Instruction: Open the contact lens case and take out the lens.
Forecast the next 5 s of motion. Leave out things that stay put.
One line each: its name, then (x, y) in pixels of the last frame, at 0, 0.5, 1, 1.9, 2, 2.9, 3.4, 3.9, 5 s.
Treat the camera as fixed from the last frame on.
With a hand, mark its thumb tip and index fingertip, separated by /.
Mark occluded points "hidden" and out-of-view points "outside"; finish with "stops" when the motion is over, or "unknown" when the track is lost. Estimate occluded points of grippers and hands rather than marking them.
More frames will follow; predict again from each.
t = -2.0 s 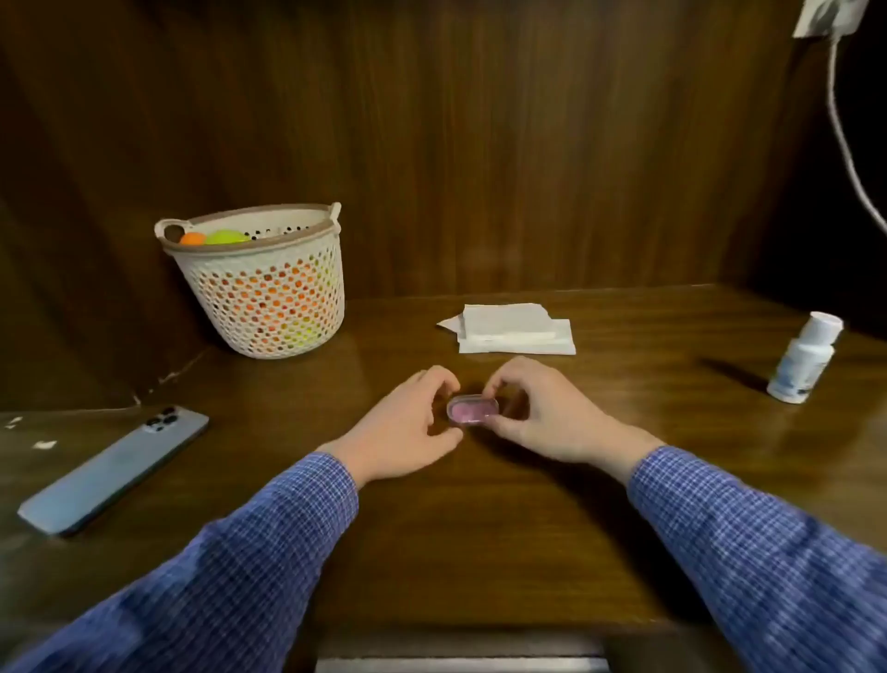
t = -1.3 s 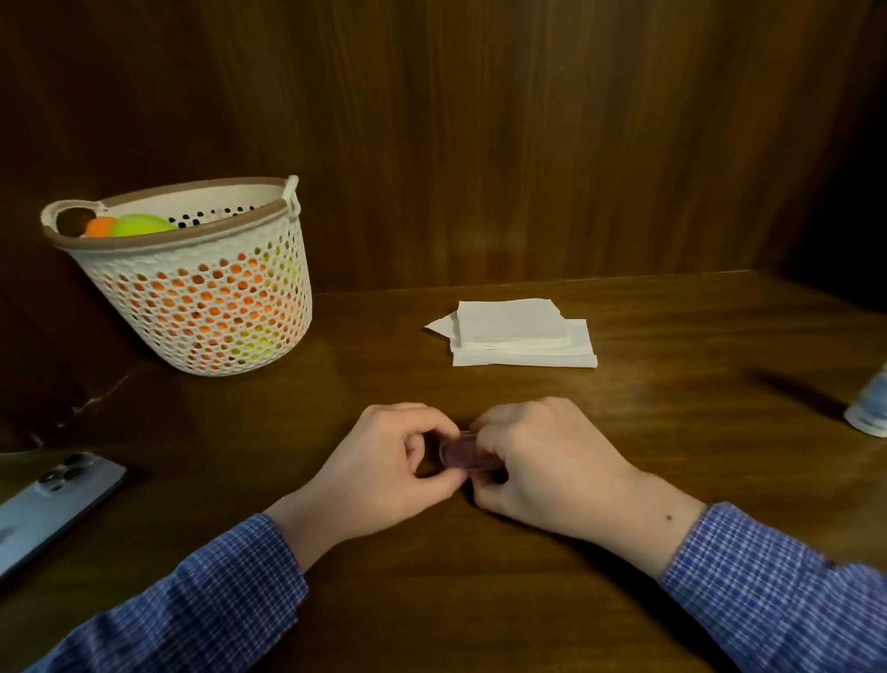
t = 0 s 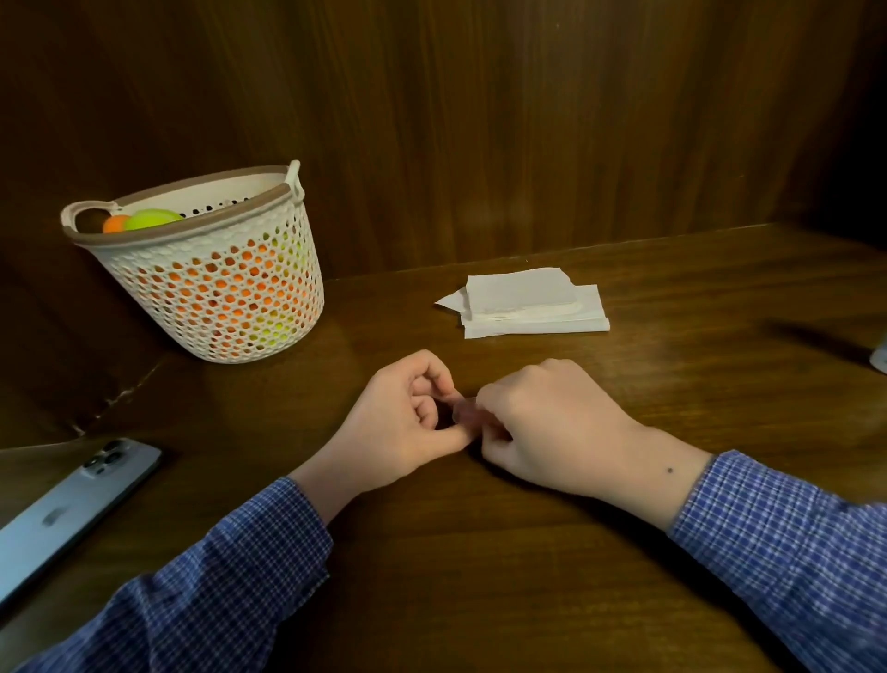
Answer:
clear plastic hinged box: (470, 413) (491, 422) (483, 409) (482, 407) (482, 408) (482, 406) (471, 399) stops
translucent two-well contact lens case: hidden (491, 428) (484, 413) (482, 413) (482, 413) (488, 399) (517, 439) stops
pink round cap: hidden (507, 426) (496, 410) (495, 409) (495, 410) (501, 398) (532, 437) stops
pink round cap: (466, 413) (478, 424) (472, 411) (468, 411) (468, 411) (472, 394) (502, 437) stops
left hand: (474, 426)/(458, 395) (480, 438)/(463, 378) (479, 424)/(447, 348) (479, 425)/(447, 347) (480, 424)/(446, 346) (482, 426)/(451, 342) (467, 414)/(461, 372) (464, 415)/(474, 385) (510, 441)/(521, 415)
right hand: (466, 420)/(490, 428) (507, 364)/(502, 368) (492, 399)/(491, 397) (483, 412)/(491, 406) (483, 413)/(491, 407) (489, 398)/(496, 379) (517, 428)/(517, 424) (496, 396)/(486, 395) (518, 444)/(522, 421)

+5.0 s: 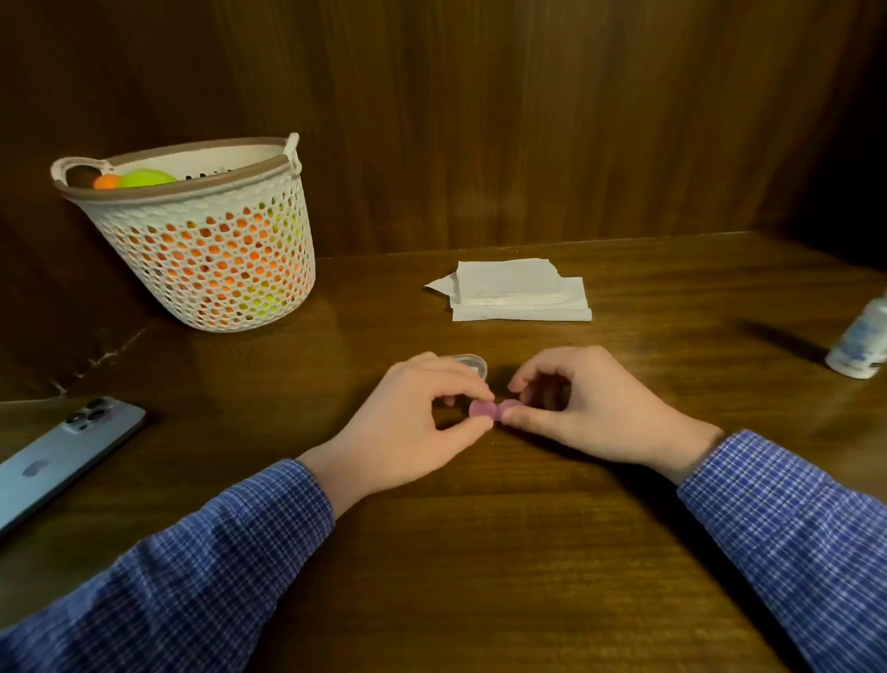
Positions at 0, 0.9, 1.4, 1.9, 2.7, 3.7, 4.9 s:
pink round cap: (482, 409) (486, 425) (487, 427) (483, 427) stops
left hand: (491, 415)/(502, 391) (487, 428)/(498, 408) (488, 429)/(499, 411) (489, 432)/(503, 411) (487, 438)/(494, 420) stops
right hand: (498, 415)/(503, 397) (482, 440)/(498, 429) (489, 437)/(502, 425) (482, 430)/(501, 424) (492, 438)/(491, 406) (498, 428)/(490, 388) (493, 435)/(487, 374)

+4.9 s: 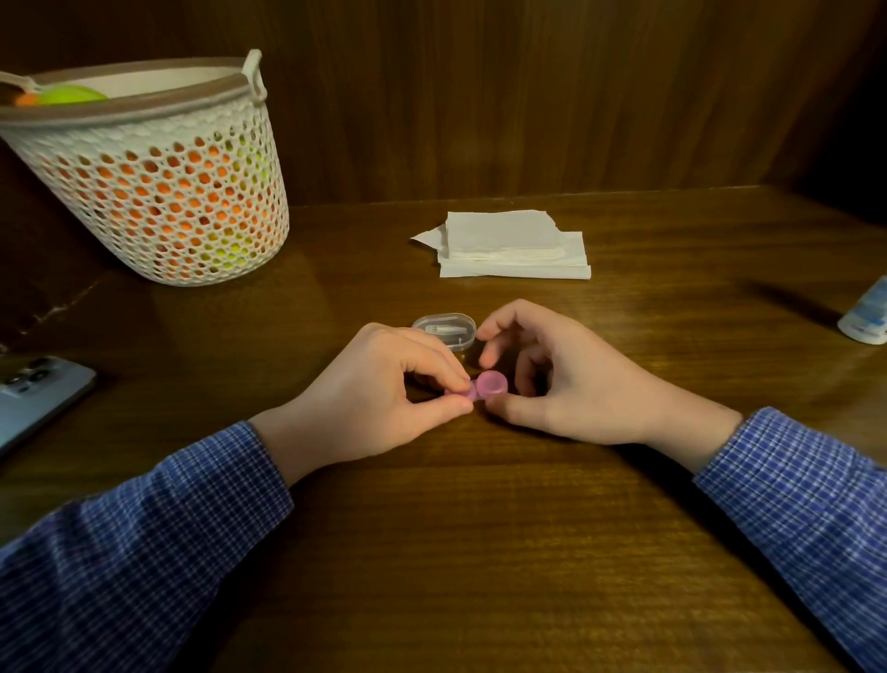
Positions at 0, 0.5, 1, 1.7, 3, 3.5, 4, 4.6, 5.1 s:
pink round cap: (491, 384) (491, 383) (490, 382) (491, 387) (547, 331) hidden hidden hidden hidden
pink round cap: (463, 391) (463, 391) (463, 390) (463, 392) (463, 393) (460, 389) (464, 398) (486, 391) (491, 391)
left hand: (471, 399)/(484, 381) (472, 400)/(483, 381) (471, 399)/(484, 381) (470, 400)/(482, 382) (471, 398)/(482, 379) (471, 402)/(484, 357) (448, 398)/(482, 335) (477, 395)/(483, 324) (471, 398)/(477, 325)
right hand: (481, 402)/(475, 336) (477, 402)/(476, 342) (476, 397)/(484, 366) (487, 403)/(480, 389) (535, 335)/(537, 325) (502, 385)/(503, 342) (495, 392)/(506, 360) (472, 412)/(486, 368) (482, 398)/(485, 371)

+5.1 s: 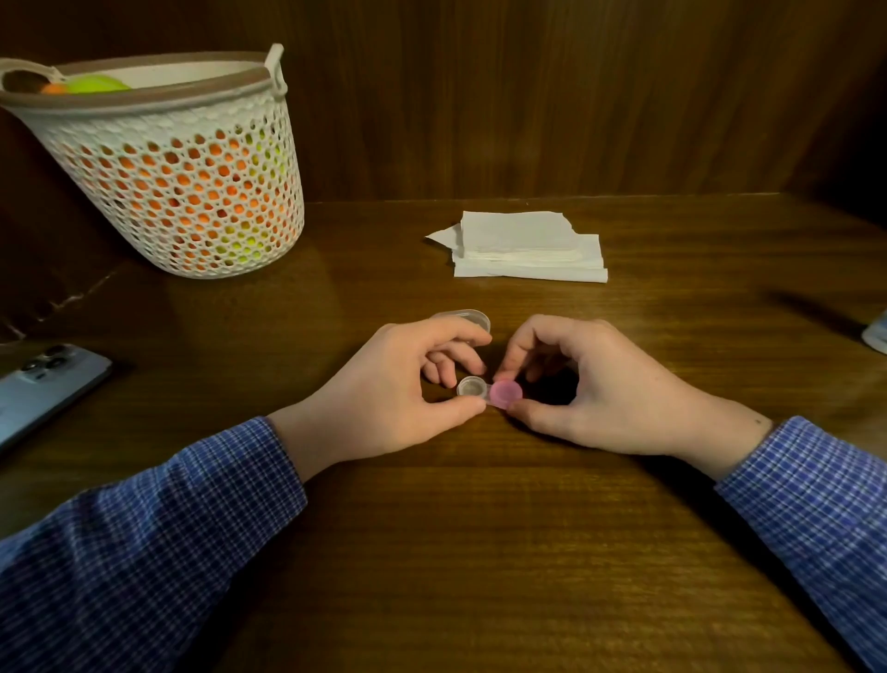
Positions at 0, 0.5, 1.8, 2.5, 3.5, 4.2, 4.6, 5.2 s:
left hand: (485, 399)/(493, 325) (489, 400)/(492, 340) (489, 403)/(489, 349) stops
right hand: (496, 399)/(500, 372) (482, 415)/(489, 395) (482, 397)/(491, 391) (483, 397)/(488, 391) (487, 397)/(487, 345) (493, 394)/(486, 351) (489, 395)/(494, 361) (494, 399)/(489, 359)

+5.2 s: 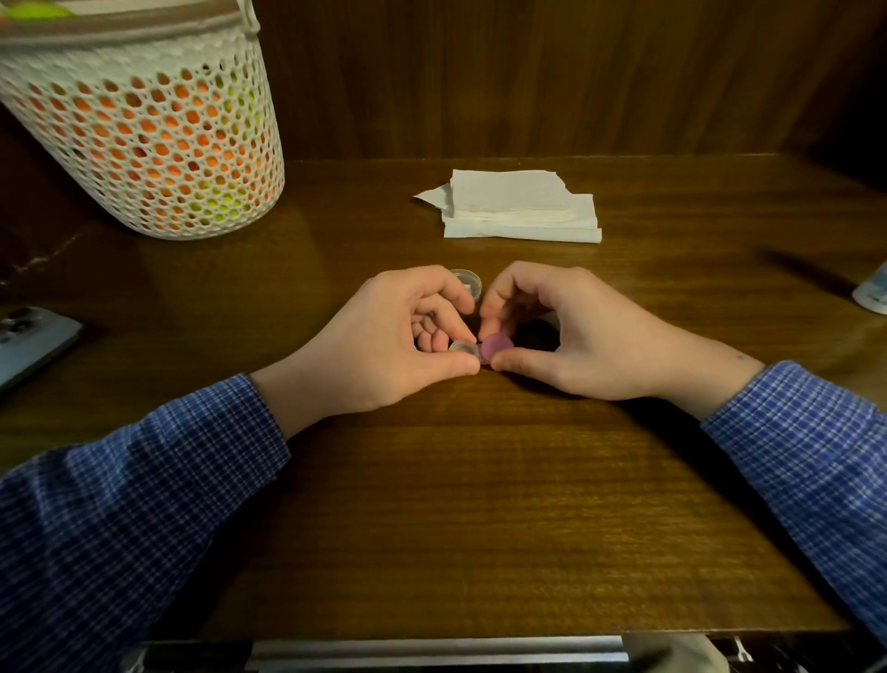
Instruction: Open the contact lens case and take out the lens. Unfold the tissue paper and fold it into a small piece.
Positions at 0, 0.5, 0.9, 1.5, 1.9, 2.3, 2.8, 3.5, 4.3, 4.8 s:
pink round cap: (496, 347) (497, 347) (496, 347) (497, 346) (497, 347) (499, 346) (557, 295) (583, 305) stops
left hand: (480, 364)/(482, 309) (478, 363)/(481, 307) (478, 364)/(481, 308) (477, 364)/(480, 308) (477, 363)/(480, 308) (477, 364)/(480, 308) (480, 361)/(480, 305) (487, 361)/(490, 299) (489, 365)/(491, 311) (457, 173)/(467, 162)
right hand: (486, 359)/(481, 317) (490, 356)/(480, 315) (496, 358)/(484, 316) (492, 362)/(487, 338) (497, 360)/(492, 344) (497, 357)/(489, 336) (554, 312)/(556, 288) (572, 311)/(580, 284) (571, 225)/(573, 217) (503, 205)/(501, 193)

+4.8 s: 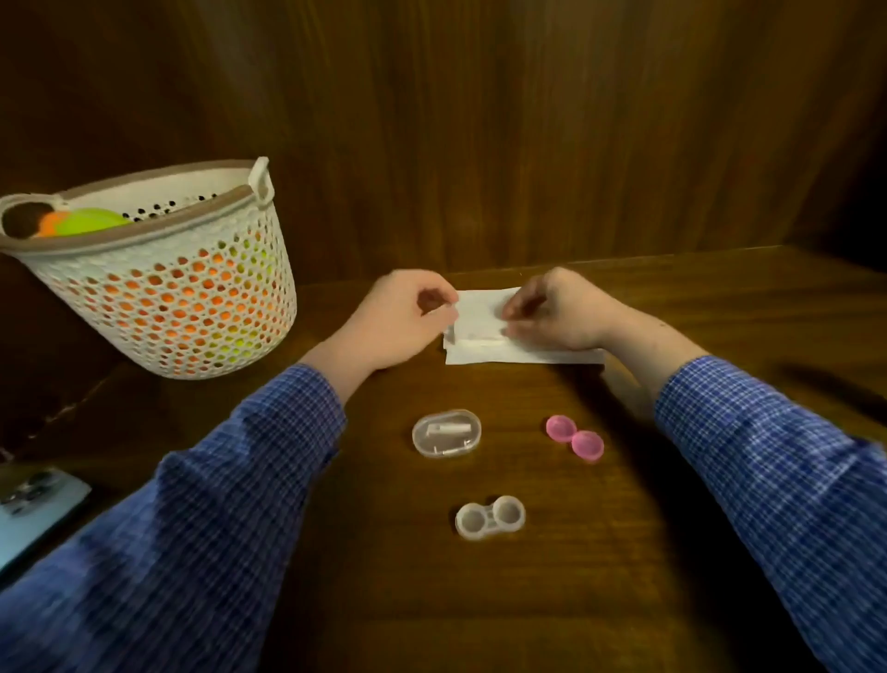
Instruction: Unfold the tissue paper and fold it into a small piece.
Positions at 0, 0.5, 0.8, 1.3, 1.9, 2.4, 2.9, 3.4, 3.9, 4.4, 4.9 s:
white tissue sheet: (496, 314) (501, 311) (501, 308) (509, 278) (490, 250) (519, 225) (484, 156) (508, 281) (577, 529) (545, 403) (508, 506)
left hand: (454, 306)/(463, 294) (466, 330)/(475, 323) (464, 316)/(474, 313) (444, 251)/(455, 252) (427, 242)/(425, 239) (446, 244)/(457, 239) (417, 145)/(477, 168) (454, 228)/(473, 227) (421, 333)/(441, 452) (426, 348)/(457, 346) (425, 440)/(448, 448)
right hand: (503, 328)/(501, 315) (523, 323)/(520, 326) (520, 315)/(518, 324) (534, 268)/(538, 245) (518, 260)/(531, 260) (542, 167)/(562, 136) (561, 116)/(568, 94) (569, 314)/(566, 237) (642, 458)/(589, 375) (595, 419)/(540, 378) (564, 467)/(549, 469)

